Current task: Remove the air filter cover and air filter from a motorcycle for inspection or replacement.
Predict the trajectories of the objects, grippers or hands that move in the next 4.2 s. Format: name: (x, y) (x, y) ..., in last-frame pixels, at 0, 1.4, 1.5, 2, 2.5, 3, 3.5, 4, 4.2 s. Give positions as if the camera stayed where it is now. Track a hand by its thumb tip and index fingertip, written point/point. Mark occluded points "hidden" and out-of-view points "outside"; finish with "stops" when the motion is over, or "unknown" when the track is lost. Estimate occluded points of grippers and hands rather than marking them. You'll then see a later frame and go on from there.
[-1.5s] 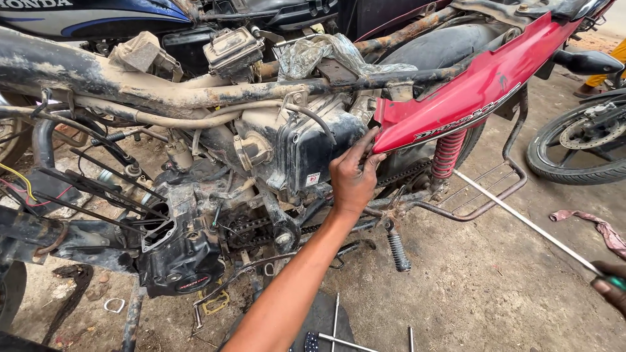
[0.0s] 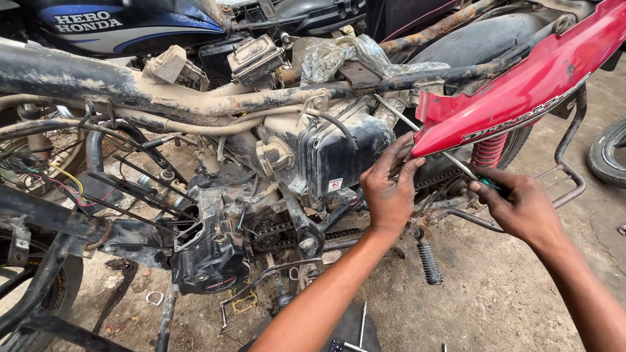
long screwdriver with green handle: (445, 154) (457, 142) (461, 136) (461, 142) (464, 137) (464, 142) (469, 140) (467, 141) (460, 143)
left hand: (419, 158)/(410, 134) (418, 153)/(399, 131) (427, 162)/(411, 143) (453, 156)/(451, 138) (478, 153)/(480, 142) (485, 141)/(499, 146) (483, 139)/(500, 144) (474, 132)/(492, 137) (475, 133)/(485, 137)
right hand: (474, 188)/(478, 172) (505, 183)/(504, 158) (510, 177)/(508, 151) (508, 175)/(502, 156) (513, 171)/(510, 149) (533, 165)/(541, 183) (525, 179)/(554, 178) (518, 177)/(530, 181) (517, 171)/(534, 162)

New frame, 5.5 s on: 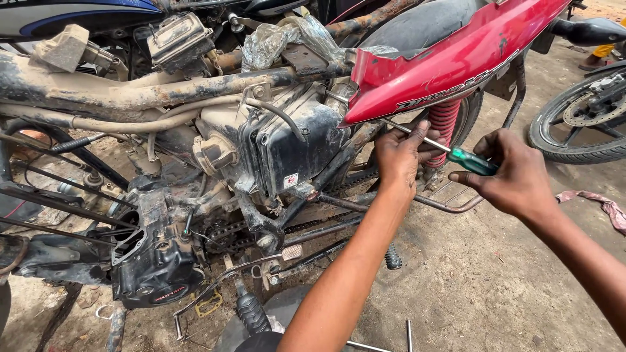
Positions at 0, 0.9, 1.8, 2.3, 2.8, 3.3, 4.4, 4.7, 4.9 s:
long screwdriver with green handle: (411, 132) (418, 134) (419, 137) (419, 137) (418, 136) (425, 139) (419, 133) stops
left hand: (424, 121)/(428, 126) (401, 111)/(417, 120) (403, 113)/(413, 119) (434, 126)/(440, 142) (464, 146)/(455, 140) (425, 123)/(426, 120) (367, 122)/(371, 118) stops
right hand: (462, 167)/(486, 160) (472, 170)/(481, 167) (487, 160)/(478, 170) (479, 156)/(479, 157) (459, 168)/(483, 157) (478, 179)/(486, 168) (464, 168)/(476, 160) (447, 156)/(455, 148) (448, 148)/(446, 143)

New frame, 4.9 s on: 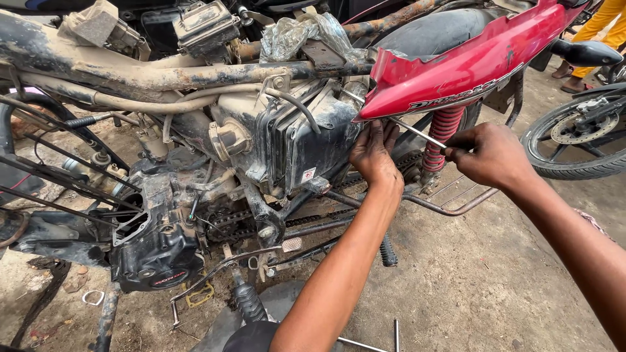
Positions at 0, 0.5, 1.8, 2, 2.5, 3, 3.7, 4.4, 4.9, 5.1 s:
long screwdriver with green handle: (423, 135) (413, 131) (411, 129) (415, 129) (443, 157) (439, 170) (437, 287) outside stops
black air filter cover with intake snorkel: (324, 143) (324, 143) (324, 143) (324, 143) (324, 143) (324, 143) (324, 143) (317, 152) (290, 165) (266, 183)
left hand: (376, 121)/(380, 118) (376, 120)/(380, 118) (378, 123)/(382, 120) (381, 121)/(386, 120) (385, 123)/(387, 120) (396, 138)/(392, 125) (331, 215)/(327, 209) (294, 168)/(277, 164) (258, 169)/(253, 165) (233, 183)/(232, 175)
right hand: (451, 153)/(449, 148) (441, 147)/(436, 138) (430, 142)/(424, 133) (430, 145)/(436, 134) (453, 174)/(458, 166) (454, 197)/(460, 194) (442, 298)/(436, 293) (404, 305)/(393, 291) stops

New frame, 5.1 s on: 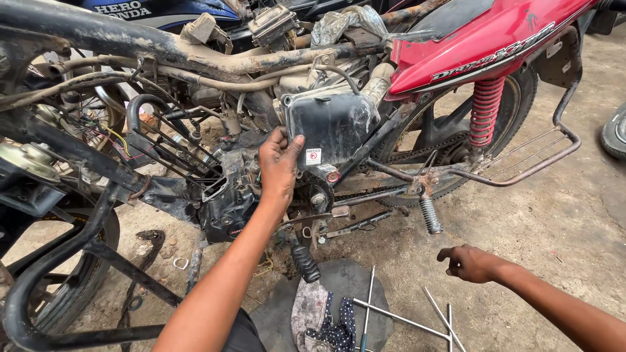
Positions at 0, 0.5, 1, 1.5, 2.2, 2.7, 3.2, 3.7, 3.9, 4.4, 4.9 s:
black air filter cover with intake snorkel: (329, 129) (300, 182) (287, 240) (280, 285) (259, 348) outside outside outside (221, 351) stops
green pleated air filter: (337, 78) (337, 78) (337, 78) (337, 78) (337, 78) (337, 78) (337, 78) (337, 78) (337, 78) (330, 91) (326, 87)
dirty polka-dot rag: (322, 319) (322, 319) (322, 319) (322, 319) (300, 321) (308, 309) (298, 318) (285, 277) stops
left hand: (303, 137)/(302, 132) (253, 187)/(259, 179) (239, 244)/(246, 231) (240, 258)/(250, 264) (236, 307)/(239, 313) (214, 351)/outside (221, 346)/(222, 337) (243, 336)/(242, 326) (267, 314)/(280, 302) (285, 280)/(287, 280) (316, 275)/(323, 271)
right hand: (449, 271)/(439, 259) (393, 258)/(388, 240) (340, 257)/(328, 221) (330, 293)/(324, 278) (304, 331)/(303, 340) (317, 339)/(324, 315) (307, 347)/(307, 346) (353, 274)/(355, 278) (356, 191)/(362, 192) (318, 121)/(362, 69) (316, 126)/(364, 69)

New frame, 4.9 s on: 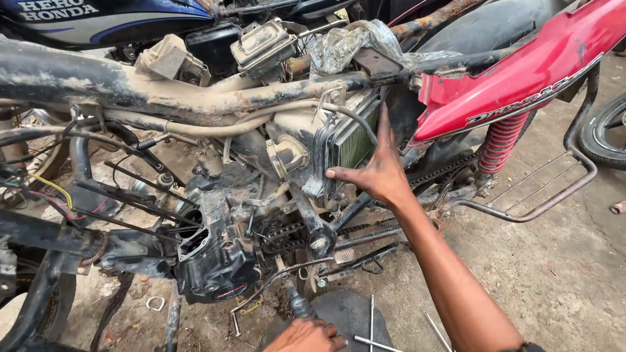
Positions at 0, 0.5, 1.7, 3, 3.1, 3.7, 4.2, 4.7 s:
green pleated air filter: (356, 140) (356, 139) (359, 151) (358, 154) (358, 154) (367, 156) (357, 150) (361, 164)
left hand: (332, 348)/(340, 339) outside outside outside outside outside outside outside
right hand: (330, 174)/(390, 100) (337, 169)/(389, 100) (346, 159)/(390, 103) (394, 110)/(385, 108) (395, 112)/(387, 108) (402, 135)/(390, 131) (380, 141)/(378, 144) (358, 141)/(375, 151)

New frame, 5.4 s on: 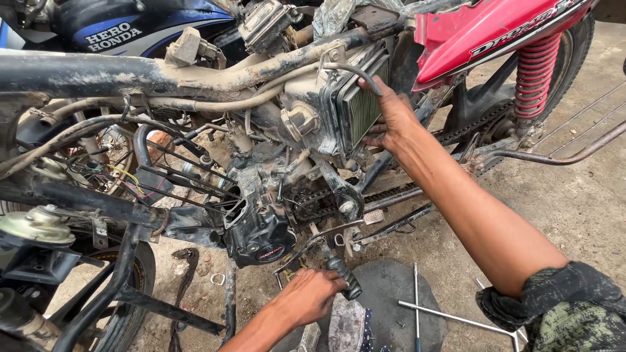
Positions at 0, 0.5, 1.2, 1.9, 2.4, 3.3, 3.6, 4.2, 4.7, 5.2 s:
green pleated air filter: (363, 104) (368, 101) (370, 96) (370, 95) (367, 95) (375, 82) (378, 59) (318, 121) (257, 232) (236, 250)
left hand: (319, 297)/(343, 287) (308, 300)/(331, 288) (307, 298)/(333, 285) (357, 142)/(342, 109) (362, 120)/(344, 104) (368, 90)/(347, 96) (372, 47)/(345, 61) (265, 109)/(254, 126) (183, 223)/(202, 188) (205, 256)/(174, 197)
right hand: (365, 80)/(369, 96) (378, 80)/(369, 93) (380, 75)/(374, 86) (400, 103)/(395, 80) (383, 87)/(393, 61) (387, 73)/(401, 42) (391, 52)/(393, 26) (375, 120)/(364, 112) (310, 262)/(306, 236) (324, 231)/(309, 212)

